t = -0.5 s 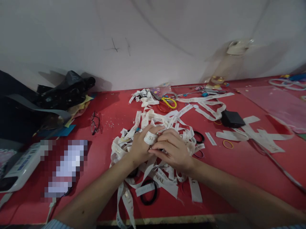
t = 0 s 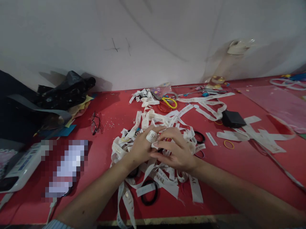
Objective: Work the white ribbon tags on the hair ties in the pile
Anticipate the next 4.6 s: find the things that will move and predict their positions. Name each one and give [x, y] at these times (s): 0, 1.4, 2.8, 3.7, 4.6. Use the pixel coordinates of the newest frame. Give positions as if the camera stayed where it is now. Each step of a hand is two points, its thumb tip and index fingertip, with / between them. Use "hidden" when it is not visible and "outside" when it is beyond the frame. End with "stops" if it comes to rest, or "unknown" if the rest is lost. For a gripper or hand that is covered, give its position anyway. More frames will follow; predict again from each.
white printed ribbon bow: [153, 137] [159, 134] [150, 133] stops
left hand: [161, 145]/[168, 129] [159, 141]/[169, 126] [153, 136]/[160, 123] [151, 135]/[156, 121] [151, 136]/[155, 122]
right hand: [152, 153]/[154, 147] [169, 122]/[173, 122] [159, 139]/[158, 143] [157, 142]/[157, 146] [157, 140]/[159, 147]

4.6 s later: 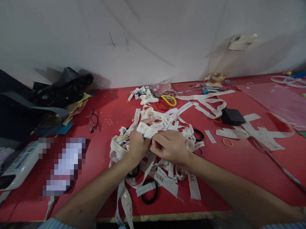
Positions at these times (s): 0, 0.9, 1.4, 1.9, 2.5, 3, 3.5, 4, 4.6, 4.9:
white printed ribbon bow: [149, 130] [149, 134] [145, 132] [150, 137] [142, 133] [142, 131] [143, 132] [149, 126] [154, 131] [154, 136]
thick black hair tie with white ribbon: [150, 191] [150, 191] [150, 191] [150, 191] [150, 191] [151, 176] [152, 165] [156, 165] stops
long white printed ribbon: [126, 203] [126, 203] [126, 203] [126, 203] [126, 203] [126, 205] [127, 163] [134, 178] stops
left hand: [149, 134]/[154, 120] [154, 135]/[159, 125] [153, 135]/[160, 120] [162, 142]/[166, 123] [150, 126]/[157, 118] [151, 126]/[157, 119] [151, 129]/[157, 121] [157, 124]/[162, 115] [165, 129]/[167, 120] [164, 134]/[168, 124]
right hand: [155, 138]/[157, 145] [160, 135]/[156, 128] [157, 137]/[150, 132] [162, 133]/[154, 131] [139, 186]/[134, 181] [137, 202]/[125, 198] [149, 158]/[143, 156] [161, 127]/[154, 121] [162, 130]/[157, 128] [157, 138]/[156, 138]

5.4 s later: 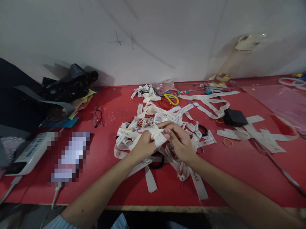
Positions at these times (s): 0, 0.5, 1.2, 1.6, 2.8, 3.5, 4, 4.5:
white printed ribbon bow: [158, 136] [161, 136] [160, 137] [150, 132] stops
left hand: [169, 136]/[173, 127] [164, 139]/[169, 139] [172, 140]/[174, 132] [155, 122]/[165, 121] [157, 120]/[165, 119] unknown
right hand: [164, 130]/[163, 135] [171, 133]/[168, 134] [171, 130]/[168, 131] [161, 136]/[160, 138] [156, 139]/[148, 137] [156, 133]/[156, 137] [156, 136]/[151, 137] [156, 135]/[154, 136]

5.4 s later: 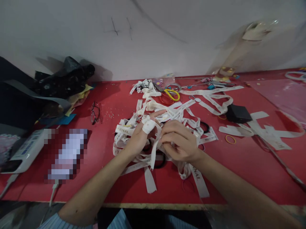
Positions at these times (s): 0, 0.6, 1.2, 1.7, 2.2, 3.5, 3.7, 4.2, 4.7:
white printed ribbon bow: [150, 127] [141, 120] [143, 120] [142, 120] [136, 117] [134, 117] [138, 119] [143, 122] [142, 122]
thin pink hair tie: [188, 187] [185, 185] hidden hidden [156, 132] [154, 141] [153, 145] [155, 143] [156, 134]
left hand: [155, 117]/[163, 114] [146, 112]/[154, 108] [147, 112]/[155, 109] [147, 113]/[155, 110] [136, 111]/[140, 115] [136, 110]/[137, 113] [139, 112]/[141, 114] [144, 116]/[145, 117] [144, 114]/[145, 117]
right hand: [165, 138]/[160, 145] [188, 183]/[175, 180] [181, 179]/[173, 180] [168, 168]/[166, 168] [158, 132]/[159, 129] [154, 139]/[156, 138] [153, 141]/[155, 140] [155, 138]/[156, 136] [160, 131]/[160, 129]

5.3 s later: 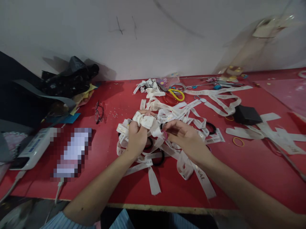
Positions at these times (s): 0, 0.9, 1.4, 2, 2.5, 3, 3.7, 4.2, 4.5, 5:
white printed ribbon bow: [148, 122] [140, 118] [143, 121] [148, 122] [145, 120] [144, 117] [152, 123] [156, 127] [155, 125] [157, 128]
thin pink hair tie: [163, 129] [167, 130] [172, 129] [160, 121] [149, 121] [149, 115] hidden hidden hidden hidden
left hand: [150, 115]/[151, 117] [147, 109]/[148, 114] [151, 109]/[156, 115] [156, 111]/[158, 122] [153, 111]/[158, 115] [149, 106]/[158, 113] [160, 115]/[167, 122] [164, 121]/[171, 123] [164, 119]/[173, 119] [166, 121]/[171, 127]
right hand: [163, 134]/[165, 130] [170, 129]/[167, 128] [175, 131]/[169, 133] [170, 146]/[159, 117] [168, 143]/[158, 121] [169, 142]/[160, 138] [171, 152]/[165, 156] [166, 141]/[159, 139] [163, 137]/[158, 137] [164, 136]/[159, 138]

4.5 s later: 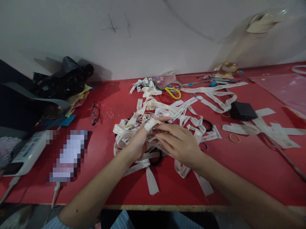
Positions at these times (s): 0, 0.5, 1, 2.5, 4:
white printed ribbon bow: [151, 125] [153, 127] [154, 128] [155, 129] [158, 131]
left hand: [159, 118]/[169, 118] [162, 120]/[167, 126] [163, 121]/[168, 127] [164, 120]/[167, 130] [165, 126]/[162, 138]
right hand: [159, 137]/[154, 136] [160, 136]/[155, 138] [160, 134]/[155, 138] [160, 132]/[156, 132] [165, 134]/[162, 136]

